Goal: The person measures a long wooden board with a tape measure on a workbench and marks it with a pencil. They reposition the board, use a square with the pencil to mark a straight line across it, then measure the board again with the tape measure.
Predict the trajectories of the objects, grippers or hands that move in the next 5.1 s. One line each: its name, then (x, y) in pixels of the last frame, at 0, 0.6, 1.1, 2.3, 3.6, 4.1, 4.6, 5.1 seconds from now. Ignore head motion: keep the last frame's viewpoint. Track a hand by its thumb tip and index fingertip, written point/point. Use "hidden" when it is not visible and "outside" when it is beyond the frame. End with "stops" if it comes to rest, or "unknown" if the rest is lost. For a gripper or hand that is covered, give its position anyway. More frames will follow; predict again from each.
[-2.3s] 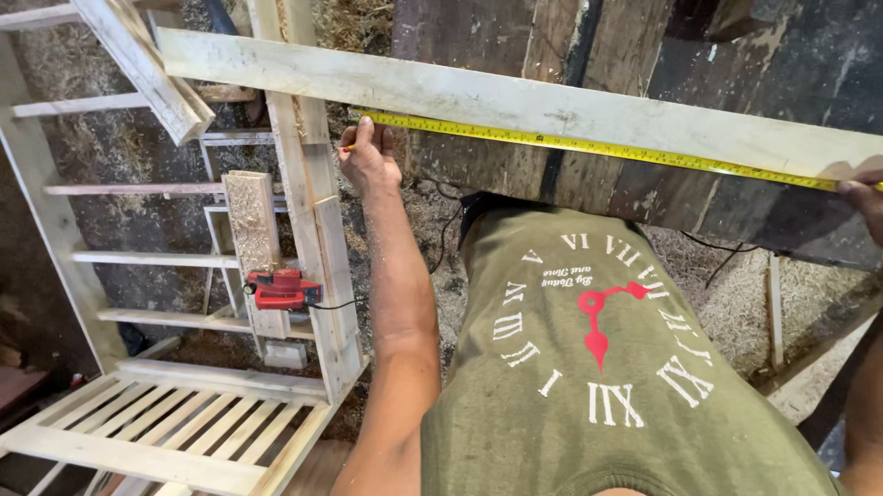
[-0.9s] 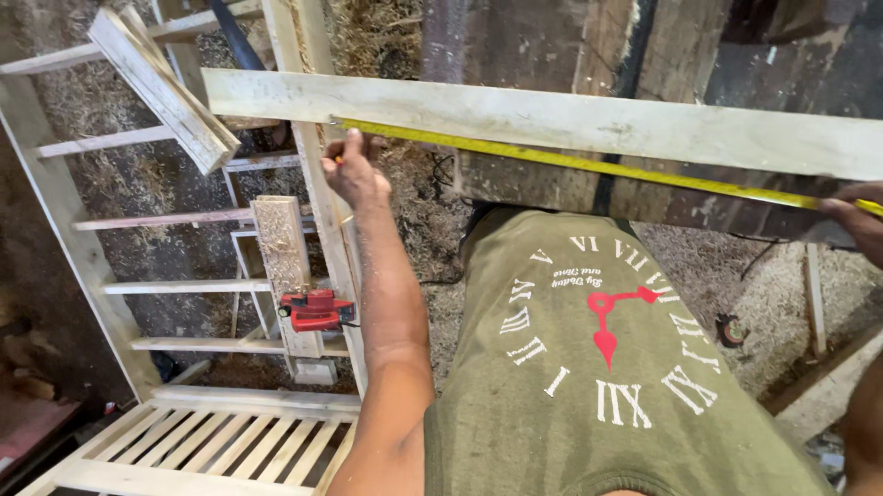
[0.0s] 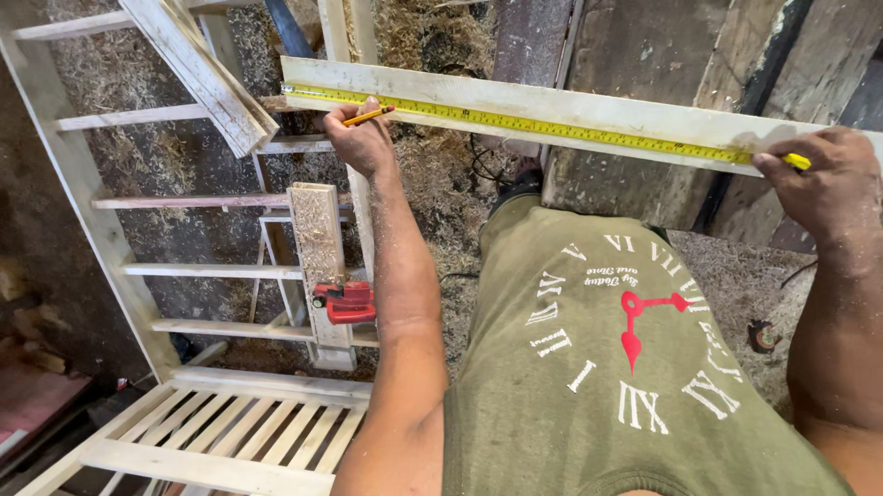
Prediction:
yellow tape measure: (552, 128) (564, 125) (567, 120) (567, 123) (568, 120) (564, 124) stops
orange pencil: (367, 116) (366, 125) (368, 131) (390, 105) (417, 84) (406, 91) (397, 89) (396, 85)
left hand: (368, 95)/(356, 109) (357, 95)/(368, 105) (382, 84)/(395, 73) (427, 83)/(422, 80) (454, 89)/(451, 87) (449, 91)/(446, 88) (435, 90)/(431, 89) (433, 83)/(429, 86)
right hand: (769, 170)/(778, 158) (795, 168)/(807, 156) (797, 163)/(811, 151) (799, 164)/(815, 151) (799, 157)/(816, 148) (796, 163)/(812, 152) (791, 164)/(807, 156) (780, 152)/(800, 141)

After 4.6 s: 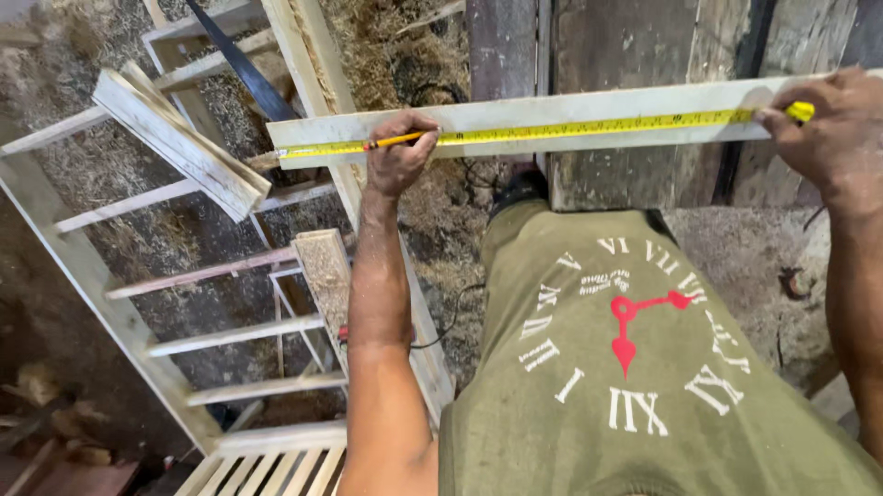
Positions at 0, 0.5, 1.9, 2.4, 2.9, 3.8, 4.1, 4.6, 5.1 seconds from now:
yellow tape measure: (552, 131) (550, 127) (638, 108) (627, 98) (615, 109) (622, 115) (609, 118) (571, 115) (544, 104)
orange pencil: (399, 139) (396, 135) (401, 163) (394, 154) (388, 162) (425, 154) (425, 159) (375, 150) (353, 140)
left hand: (433, 132)/(429, 132) (430, 127)/(427, 130) (408, 125)/(406, 126) (399, 108)/(390, 119) (396, 123)/(386, 132) (433, 117)/(397, 118) (432, 117)/(399, 127) (394, 115)/(357, 118) (372, 107)/(336, 111)

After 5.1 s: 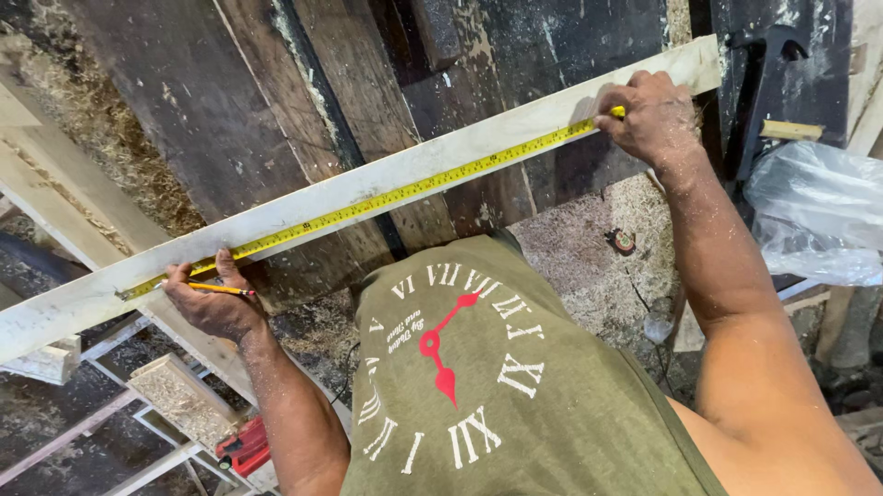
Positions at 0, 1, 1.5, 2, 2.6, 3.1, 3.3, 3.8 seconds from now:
yellow tape measure: (386, 198) (371, 193) (396, 166) (397, 173) (409, 173) (409, 169) (408, 170) (380, 182)
orange pencil: (218, 288) (216, 278) (210, 271) (144, 288) (134, 303) stops
left hand: (226, 249)/(189, 268) (224, 240)/(183, 257) (198, 241)/(166, 256) (132, 263)/(120, 269) (131, 269)/(118, 276) (128, 267)/(114, 273) (131, 266)/(116, 273) (126, 274)/(112, 271)
right hand: (596, 127)/(605, 118) (566, 130)/(583, 118) unknown

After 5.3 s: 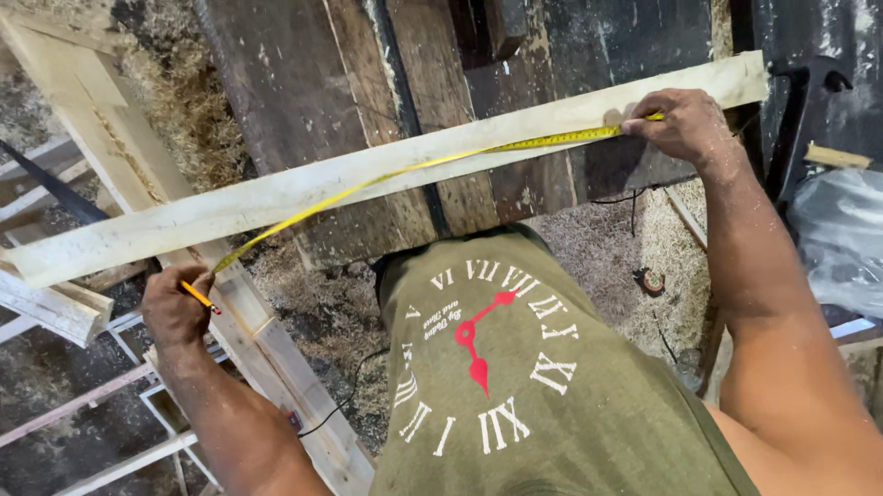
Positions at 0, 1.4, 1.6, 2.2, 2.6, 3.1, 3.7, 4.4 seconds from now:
yellow tape measure: (439, 161) (369, 155) (367, 156) (379, 174) (383, 178) (486, 118) (425, 184) (396, 180)
orange pencil: (199, 296) (356, 200) (354, 200) (326, 198) (330, 198) (274, 300) (134, 295) (168, 267)
left hand: (210, 277)/(198, 271) (383, 173)/(384, 175) (380, 174)/(380, 175) (366, 168)/(364, 171) (368, 169)/(367, 172) (298, 265)/(301, 257) (182, 272)/(171, 267) (175, 234)/(161, 236)
right hand: (624, 128)/(633, 117) (423, 189)/(427, 188) (417, 197)/(428, 199) (399, 224)/(412, 204) (396, 205)/(412, 206) (554, 148)/(567, 140) (575, 140)/(586, 131) (562, 143)/(572, 142)

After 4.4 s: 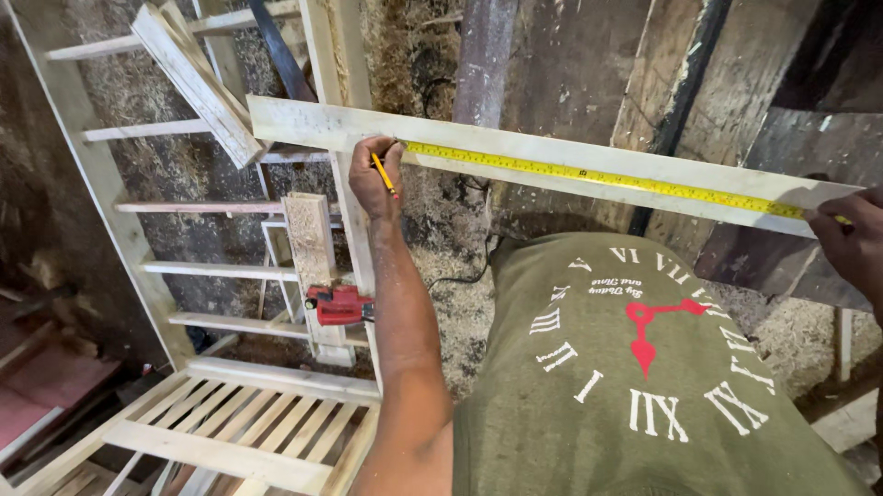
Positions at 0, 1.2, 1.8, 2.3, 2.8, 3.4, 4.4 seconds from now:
yellow tape measure: (614, 179) (604, 195) (602, 183) (609, 184) (608, 181) (609, 178) (533, 160)
orange pencil: (382, 172) (378, 190) (531, 189) (576, 176) (577, 172) (580, 168) (424, 178)
left hand: (398, 144)/(387, 142) (394, 159)/(386, 163) (566, 169)/(571, 162) (603, 175)/(603, 172) (605, 174)/(601, 170) (605, 169)/(604, 168) (447, 138)/(436, 146)
right hand: (807, 211)/(819, 216) (782, 238)/(812, 237) (782, 225)/(812, 221) (777, 219)/(804, 216) (775, 220)/(806, 216) (777, 215)/(806, 202) (703, 197)/(720, 192)

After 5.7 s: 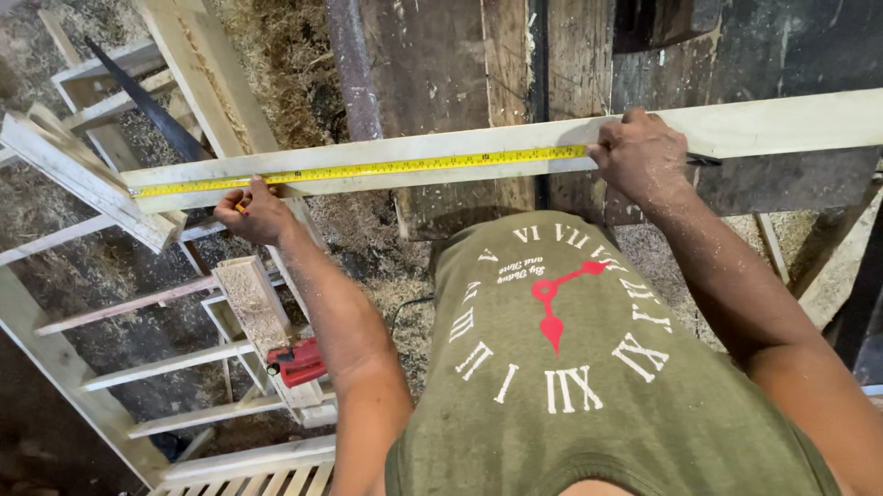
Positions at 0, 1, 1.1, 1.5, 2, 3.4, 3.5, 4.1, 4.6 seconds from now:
left hand: (252, 175)/(240, 193) (249, 184)/(238, 196) (251, 186)/(239, 196) (246, 181)/(235, 195) (250, 195)/(237, 202) (254, 191)/(243, 201) (255, 191)/(244, 200) (252, 182)/(244, 192) (251, 179)/(246, 193)

